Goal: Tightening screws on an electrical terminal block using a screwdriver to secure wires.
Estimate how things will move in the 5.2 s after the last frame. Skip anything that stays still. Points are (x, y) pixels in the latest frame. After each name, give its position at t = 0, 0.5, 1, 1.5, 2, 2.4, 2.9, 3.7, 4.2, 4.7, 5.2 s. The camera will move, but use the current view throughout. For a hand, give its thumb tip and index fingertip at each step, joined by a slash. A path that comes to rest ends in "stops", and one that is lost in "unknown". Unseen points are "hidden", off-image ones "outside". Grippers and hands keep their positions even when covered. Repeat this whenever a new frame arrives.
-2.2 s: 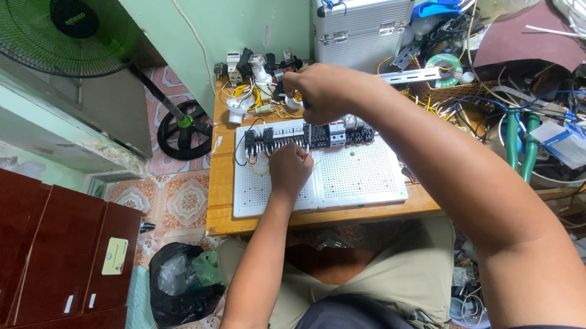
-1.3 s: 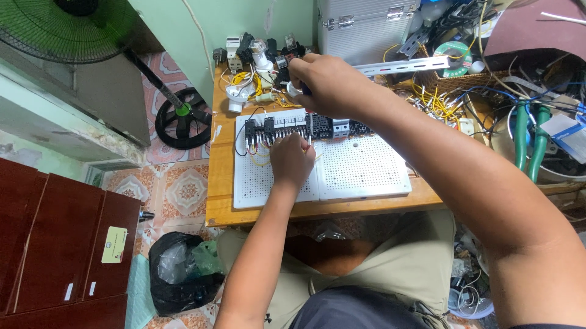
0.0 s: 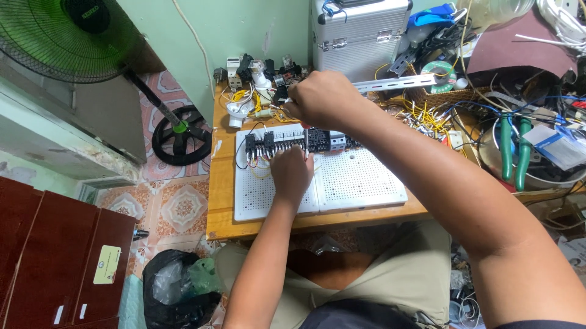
purple and orange screwdriver: (305, 119) (305, 116) (306, 117) (305, 116) (302, 114) (302, 116) (303, 114) (303, 115) (303, 109) stops
left hand: (307, 156)/(304, 163) (308, 161)/(301, 168) (310, 168)/(304, 168) (313, 169)/(305, 164) (311, 172)/(304, 172) (312, 175)/(302, 175) (312, 177)/(301, 175) (301, 137)/(290, 135) (306, 122)/(302, 120) (305, 158)/(300, 161) (300, 158)/(299, 152)
right hand: (290, 105)/(302, 106) (299, 120)/(297, 108) (299, 114)/(298, 98) (302, 110)/(301, 102) (299, 117)/(291, 104) (300, 119)/(293, 108) (294, 113)/(292, 94) (295, 113)/(293, 100) (292, 110)/(291, 92) (292, 92)/(292, 80) (296, 96)/(291, 83)

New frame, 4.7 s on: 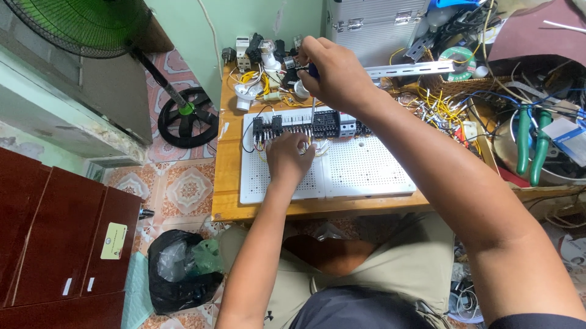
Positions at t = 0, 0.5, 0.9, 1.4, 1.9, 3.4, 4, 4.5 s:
purple and orange screwdriver: (314, 87) (314, 87) (315, 94) (307, 97) (306, 95) (310, 92) (309, 91) (314, 84)
left hand: (313, 144)/(308, 146) (309, 144)/(308, 137) (307, 143)/(309, 150) (312, 145)/(308, 147) (311, 146)/(307, 144) (313, 157)/(312, 162) (316, 171)/(314, 171) (278, 194)/(279, 192)
right hand: (304, 74)/(306, 60) (308, 78)/(304, 63) (292, 85)/(330, 83) (284, 80)/(292, 80) (299, 86)/(292, 73) (296, 84)/(309, 68) (293, 85)/(306, 70) (302, 77)/(315, 62)

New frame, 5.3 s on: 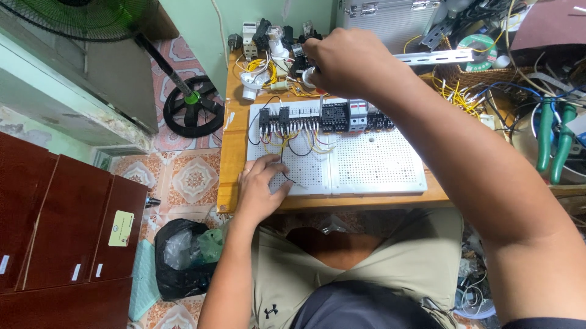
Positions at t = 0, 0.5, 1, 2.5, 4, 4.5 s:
purple and orange screwdriver: (321, 84) (322, 84) (321, 80) (318, 73) (308, 94) (310, 75)
left hand: (290, 184)/(288, 174) (299, 143)/(302, 141) (325, 136)/(312, 156) (318, 132)/(311, 156) (317, 136)/(314, 150) (316, 78)/(296, 25)
right hand: (314, 72)/(327, 59) (304, 87)/(321, 62) (323, 79)/(302, 59) (307, 64)/(318, 44) (301, 91)/(300, 77) (302, 58)/(298, 40)

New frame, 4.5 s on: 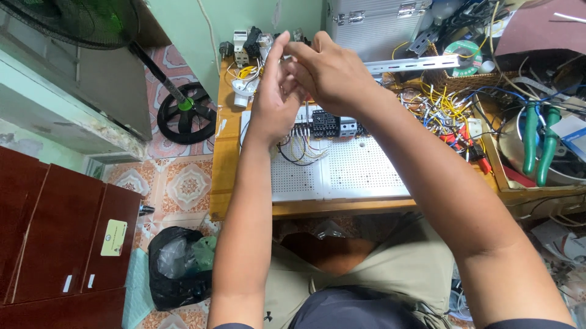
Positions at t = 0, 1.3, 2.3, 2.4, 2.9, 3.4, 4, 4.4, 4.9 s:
purple and orange screwdriver: (300, 84) (313, 84) (309, 95) (309, 96) (304, 96) (311, 72) (299, 71) (296, 70) (304, 85)
left hand: (306, 87)/(285, 35) (325, 82)/(320, 53) (325, 86)/(303, 74) (324, 86)/(302, 74) (322, 85)/(299, 80) (309, 64)/(322, 30) (313, 61)/(300, 41) (291, 61)/(292, 44) (285, 68)/(309, 62)
right hand: (293, 68)/(288, 50) (309, 152)/(317, 155) (310, 151)/(310, 147) (309, 153)/(310, 150) (305, 152)/(306, 148) (308, 152)/(310, 146) (320, 150)/(321, 151) (433, 125)/(439, 118) (317, 99)/(304, 50)

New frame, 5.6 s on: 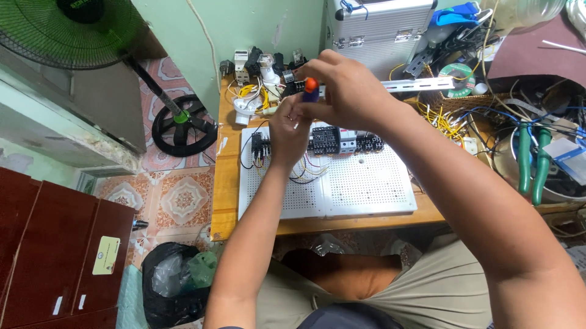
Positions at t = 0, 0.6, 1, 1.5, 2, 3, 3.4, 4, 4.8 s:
purple and orange screwdriver: (309, 99) (302, 96) (306, 103) (305, 108) (309, 106) (303, 111) (304, 112) (302, 111) (309, 112)
left hand: (314, 106)/(312, 100) (309, 108)/(308, 103) (318, 116)/(309, 107) (302, 116)/(306, 121) (316, 155)/(305, 169) (300, 163)/(298, 169) (302, 160)/(299, 168) (305, 163)/(302, 170) (410, 174)/(405, 180)
right hand: (301, 105)/(306, 81) (294, 98)/(306, 67) (291, 98)/(302, 83) (294, 107)/(295, 87) (303, 97)/(294, 83) (297, 105)/(288, 93) (305, 105)/(288, 98) (303, 111)/(290, 96) (313, 112)/(294, 98)

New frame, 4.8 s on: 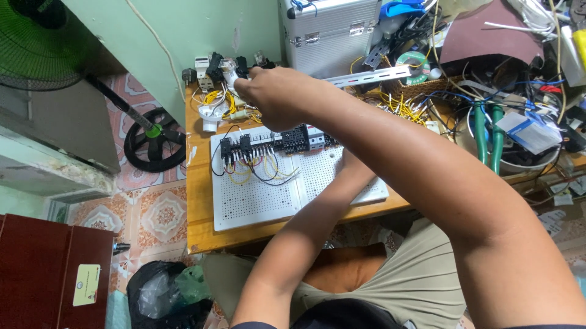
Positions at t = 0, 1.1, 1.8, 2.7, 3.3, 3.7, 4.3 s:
left hand: (374, 160)/(370, 167) (273, 111)/(268, 106) (274, 116)/(272, 117) (270, 160)/(264, 173) (267, 160)/(268, 166) (264, 161)/(267, 168) (264, 158)/(267, 163)
right hand: (270, 110)/(251, 98) (259, 100)/(264, 80) (242, 97)/(259, 85) (256, 104)/(253, 90) (242, 102)/(248, 89) (248, 109)/(243, 101) (249, 111)/(248, 97)

